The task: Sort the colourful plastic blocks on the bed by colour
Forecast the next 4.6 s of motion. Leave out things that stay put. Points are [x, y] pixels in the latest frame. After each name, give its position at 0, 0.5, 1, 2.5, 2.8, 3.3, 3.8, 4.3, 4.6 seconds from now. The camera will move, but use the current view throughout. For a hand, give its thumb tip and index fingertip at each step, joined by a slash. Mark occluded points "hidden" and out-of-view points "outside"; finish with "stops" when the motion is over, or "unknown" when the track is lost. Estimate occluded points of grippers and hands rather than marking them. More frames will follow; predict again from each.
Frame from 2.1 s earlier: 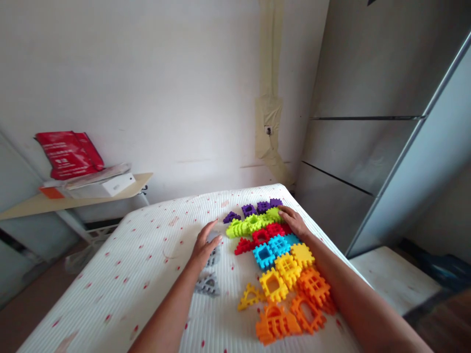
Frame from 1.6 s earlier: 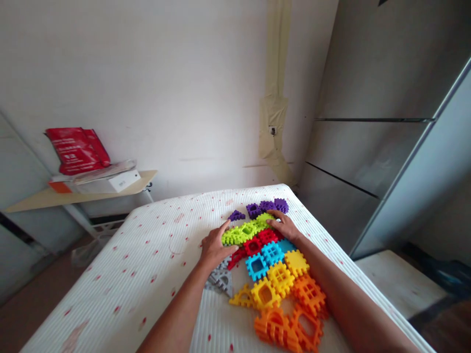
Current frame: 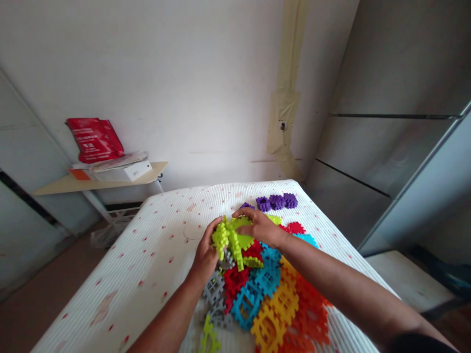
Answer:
lime green plastic blocks: [232, 240] [241, 255] [241, 255] hidden hidden hidden hidden hidden hidden
yellow and orange plastic blocks: [290, 309] [290, 309] [290, 309] [290, 309] [290, 309] [290, 309] [290, 309] [292, 322] [289, 304]
heap of multicoloured plastic blocks: [258, 279] [262, 277] [260, 274] [230, 258] [227, 276] [243, 283] stops
left hand: [226, 240]/[221, 219] [214, 284]/[218, 250] [229, 313]/[238, 268] [219, 274]/[207, 245] [211, 305]/[209, 279] [206, 352]/[218, 304] outside outside/[286, 334] outside/[289, 319]
right hand: [237, 231]/[232, 219] [303, 262]/[288, 228] [302, 269]/[293, 236] [232, 255]/[222, 224] [219, 271]/[209, 239] [287, 273]/[273, 235] [340, 339]/[313, 272] [308, 311]/[291, 265] [287, 287]/[280, 260]

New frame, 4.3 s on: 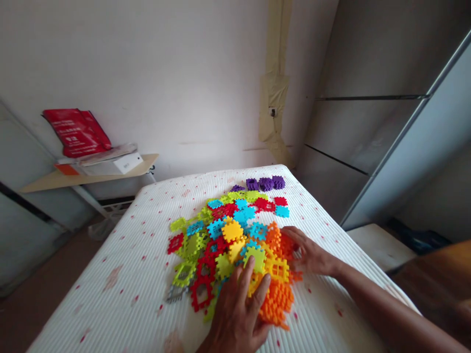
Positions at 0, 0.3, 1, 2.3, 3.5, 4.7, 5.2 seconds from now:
purple plastic blocks: [263, 184] [263, 184] [263, 184] [263, 184] [254, 186] [217, 232] [235, 226]
yellow and orange plastic blocks: [274, 273] [271, 257] [237, 220] [245, 213] [245, 213] hidden hidden
left hand: [261, 315]/[268, 280] [267, 298]/[271, 271] [237, 237]/[238, 222] [241, 186]/[233, 178] [247, 191]/[248, 178] [195, 234]/[195, 217] [175, 233]/[174, 226]
right hand: [288, 266]/[276, 233] [271, 248]/[266, 229] [243, 204]/[243, 199] [281, 171]/[286, 176] [257, 169]/[252, 175] [207, 218]/[202, 204] [283, 195]/[285, 192]

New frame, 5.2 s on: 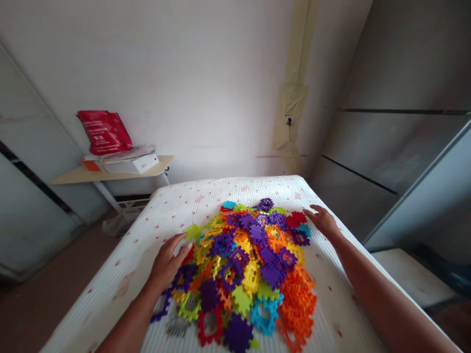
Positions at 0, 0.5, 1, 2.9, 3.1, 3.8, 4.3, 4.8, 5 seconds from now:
heap of multicoloured plastic blocks: [244, 270] [244, 268] [240, 270] [229, 267] [222, 264] [220, 270] [222, 280] [227, 283] [228, 285]
left hand: [191, 242]/[189, 234] [207, 233]/[206, 223] [209, 238]/[211, 231] [216, 208]/[214, 202] [210, 210]/[209, 204] [198, 239]/[198, 222] [196, 302]/[202, 271] outside/[208, 309] [187, 345]/[194, 298]
right hand: [303, 210]/[305, 207] [279, 208]/[278, 211] [258, 210]/[259, 212] [216, 209]/[221, 205] [209, 211]/[212, 208] [206, 242]/[203, 224] [232, 303]/[211, 288] outside/[235, 341] outside/[261, 320]

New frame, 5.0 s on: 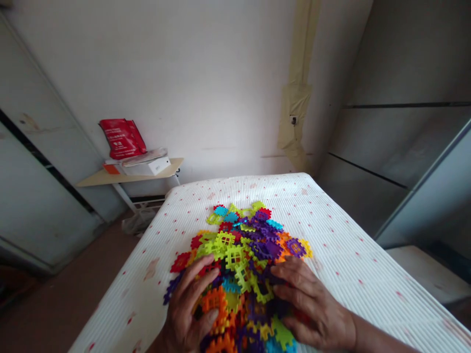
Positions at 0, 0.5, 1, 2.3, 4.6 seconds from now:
heap of multicoloured plastic blocks: [241, 273] [243, 275] [234, 273] [230, 282] [226, 263]
left hand: [212, 311]/[216, 274] [181, 251]/[183, 242] [185, 252]/[188, 241] outside unknown
right hand: [289, 323]/[274, 292] [299, 282]/[299, 249] [266, 256]/[267, 232] outside/[292, 291] [308, 224]/[307, 220]

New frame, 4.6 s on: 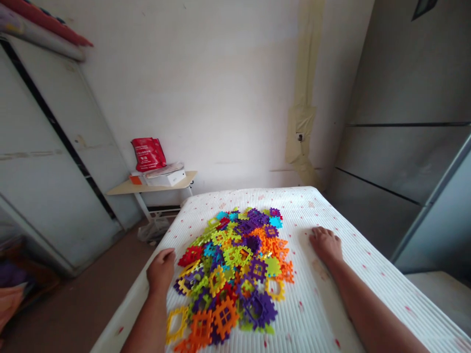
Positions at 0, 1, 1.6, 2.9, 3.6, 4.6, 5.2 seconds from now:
right hand: [314, 235]/[313, 232] [305, 230]/[304, 226] [282, 221]/[280, 218] [283, 236]/[275, 231] [285, 232]/[280, 231] [283, 235]/[278, 235] [282, 236]/[278, 235]

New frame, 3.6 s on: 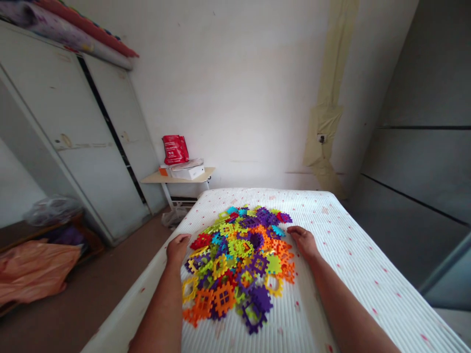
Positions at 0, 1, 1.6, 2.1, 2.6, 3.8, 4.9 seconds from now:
left hand: [189, 238]/[191, 238] [201, 236]/[200, 230] [206, 240]/[205, 234] [211, 241]/[214, 229] [236, 261]/[249, 247] [239, 257]/[243, 240] [192, 236]/[190, 235]

